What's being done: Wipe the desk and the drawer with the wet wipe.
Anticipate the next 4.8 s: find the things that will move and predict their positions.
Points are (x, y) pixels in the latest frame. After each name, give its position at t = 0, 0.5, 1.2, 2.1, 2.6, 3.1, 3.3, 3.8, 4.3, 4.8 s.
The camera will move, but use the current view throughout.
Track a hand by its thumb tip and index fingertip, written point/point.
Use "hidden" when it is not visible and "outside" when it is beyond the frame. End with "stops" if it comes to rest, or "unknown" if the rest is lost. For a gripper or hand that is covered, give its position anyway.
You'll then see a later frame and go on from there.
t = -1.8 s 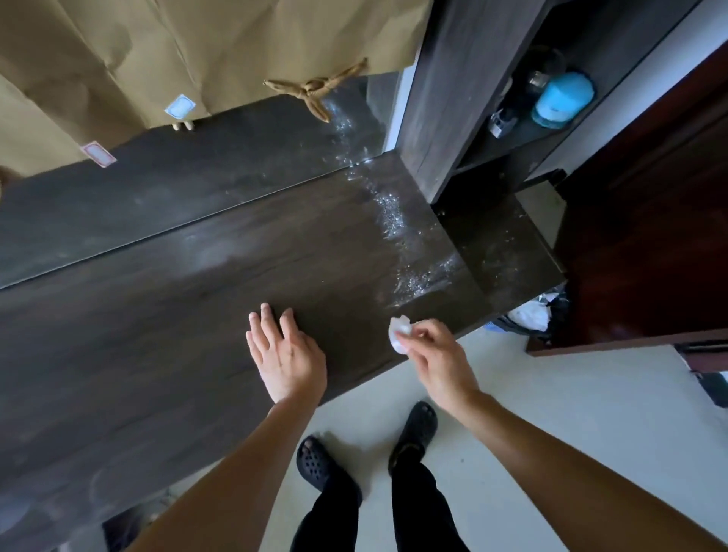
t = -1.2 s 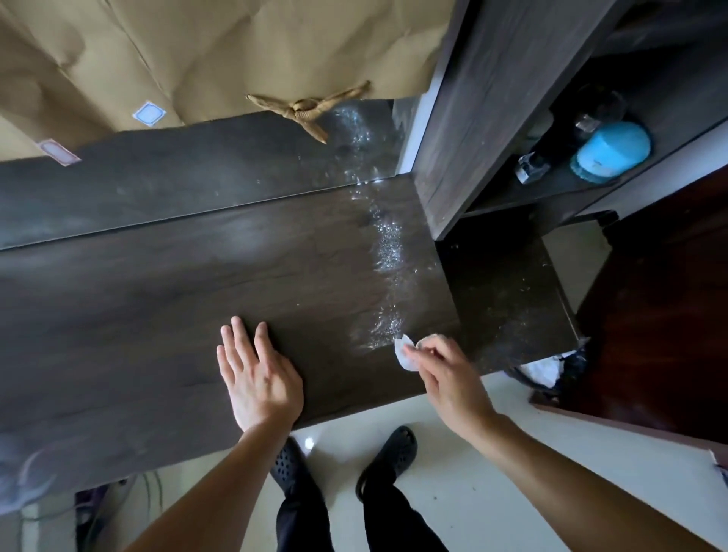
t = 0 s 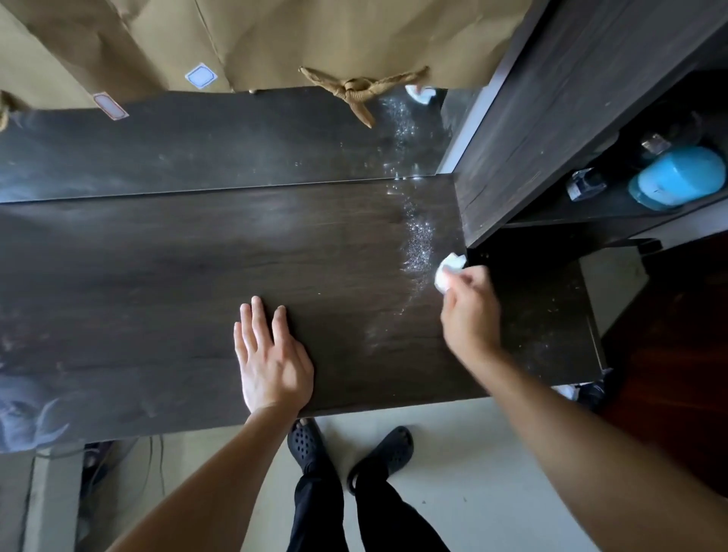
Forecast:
white wet wipe: (449, 271) (390, 301) (348, 276) (406, 278) (403, 283) (423, 247) (420, 189) (381, 189) (342, 196) (423, 235)
right hand: (455, 291)/(445, 275) (387, 309)/(386, 315) (369, 289)/(344, 278) (415, 320)/(421, 289) (365, 330)/(404, 292) (381, 291)/(423, 249) (376, 208)/(420, 182) (332, 200)/(380, 180) (331, 212)/(332, 191) (409, 278)/(432, 256)

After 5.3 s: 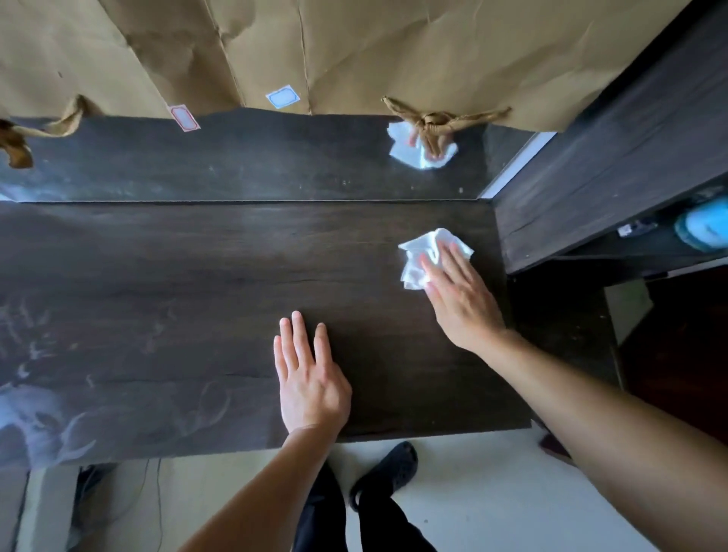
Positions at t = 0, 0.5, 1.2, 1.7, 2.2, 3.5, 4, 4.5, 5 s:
white wet wipe: (433, 257) (439, 428) (648, 415) (557, 405) (561, 387) (560, 340) (571, 269) (560, 256) (517, 306)
left hand: (323, 361)/(315, 330) (324, 365)/(317, 329) (510, 382)/(497, 349) (516, 368)/(495, 337) stops
right hand: (432, 280)/(427, 255) (455, 446)/(445, 440) (662, 430)/(667, 422) (572, 427)/(560, 400) (577, 399)/(564, 378) (575, 345)/(566, 338) (563, 286)/(559, 261) (565, 262)/(561, 255) (530, 316)/(519, 310)

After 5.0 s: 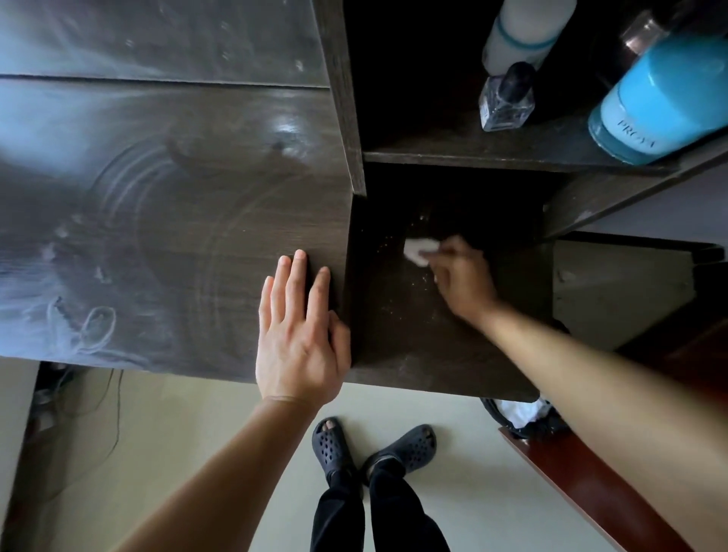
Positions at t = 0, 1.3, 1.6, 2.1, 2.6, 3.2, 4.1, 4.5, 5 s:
white wet wipe: (422, 250) (411, 344) (508, 281) (483, 339) (436, 291) (390, 334) (365, 282) (404, 306) (519, 342)
left hand: (330, 313)/(316, 272) (328, 311)/(316, 271) (328, 311)/(317, 271) (323, 311)/(320, 271) (266, 310)/(266, 268) stops
right hand: (434, 264)/(425, 256) (428, 374)/(402, 346) (496, 309)/(499, 281) (475, 367)/(462, 339) (421, 316)/(430, 278) (405, 367)/(371, 339) (369, 302)/(366, 285) (407, 325)/(402, 314) (511, 365)/(511, 346)

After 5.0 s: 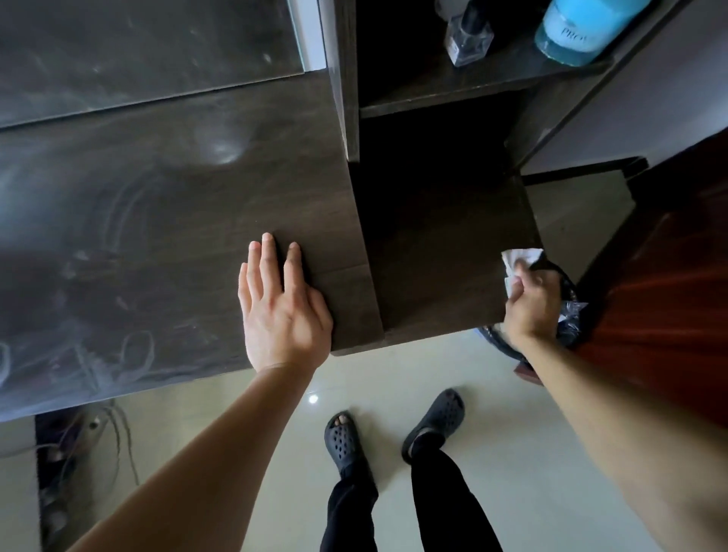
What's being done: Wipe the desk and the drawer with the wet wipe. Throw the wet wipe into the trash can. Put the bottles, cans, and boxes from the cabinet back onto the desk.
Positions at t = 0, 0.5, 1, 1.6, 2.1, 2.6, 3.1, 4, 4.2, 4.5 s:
white wet wipe: (520, 266) (439, 369) (571, 393) (535, 340) (521, 332) stops
blue Proya jar: (586, 25) (586, 25) (586, 25) (586, 25) (586, 25) (586, 25) (586, 25) outside (606, 2) (597, 140)
small square glass bottle with black cap: (469, 36) (469, 36) (469, 36) (469, 36) (469, 36) (469, 36) (469, 36) (481, 35) (479, 48) (441, 149)
left hand: (303, 285)/(287, 248) (306, 294)/(300, 257) (585, 320)/(581, 316) (556, 278)/(537, 281) (556, 277)/(539, 279) (583, 277)/(574, 277) (592, 224)/(583, 208) (467, 63)/(472, 13) (456, 88)/(465, 44) (419, 186)/(426, 147)
right hand: (519, 289)/(513, 273) (455, 392)/(440, 375) (613, 395)/(601, 392) (563, 338)/(557, 334) (559, 339)/(557, 334) (595, 326)/(590, 320) (678, 233)/(664, 265) (561, 66)/outside (561, 85)/(579, 3) (552, 204)/(557, 134)

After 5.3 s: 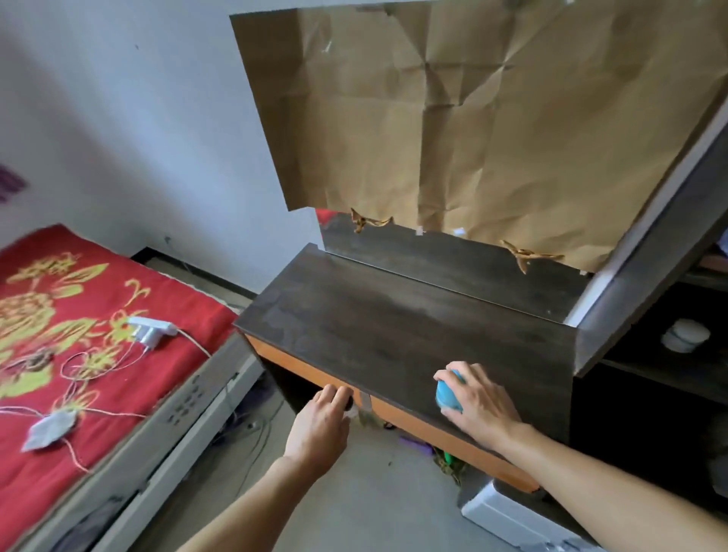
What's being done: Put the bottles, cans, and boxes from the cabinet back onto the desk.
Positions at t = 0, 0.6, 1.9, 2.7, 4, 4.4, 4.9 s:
blue Proya jar: (450, 393) (365, 322) (333, 263) stops
small square glass bottle with black cap: (348, 404) (284, 331) (318, 261) stops
white jar with teal stripe: (685, 336) (685, 336) (685, 336) (685, 336) (685, 336) (678, 327) (667, 379)
left hand: (342, 421)/(347, 399) (273, 337)/(280, 327) (310, 260)/(321, 254) (353, 305)/(356, 306) (681, 378)/(694, 359) (691, 357)/(694, 328) (665, 394)/(680, 373)
right hand: (442, 406)/(436, 377) (355, 332)/(353, 309) (323, 267)/(330, 248) (386, 342)/(396, 339) outside outside outside

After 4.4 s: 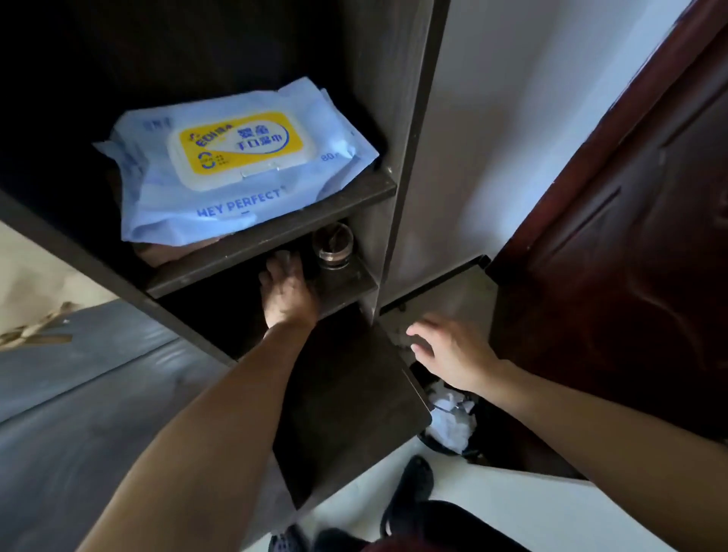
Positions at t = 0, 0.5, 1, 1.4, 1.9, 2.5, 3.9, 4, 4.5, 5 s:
white jar with teal stripe: (281, 264) (297, 336) (272, 359) (248, 381) outside outside outside outside outside hidden
clear round powder jar: (333, 245) (333, 245) (334, 266) (325, 297) (249, 443) outside outside outside outside outside
left hand: (307, 285)/(291, 254) (305, 352)/(302, 321) (284, 371)/(278, 337) (262, 390)/(255, 351) outside/(134, 536) outside outside outside outside outside
right hand: (417, 349)/(415, 338) (342, 308)/(330, 284) (328, 312)/(318, 267) (317, 324)/(318, 289) (253, 482)/(229, 440) outside outside outside outside outside

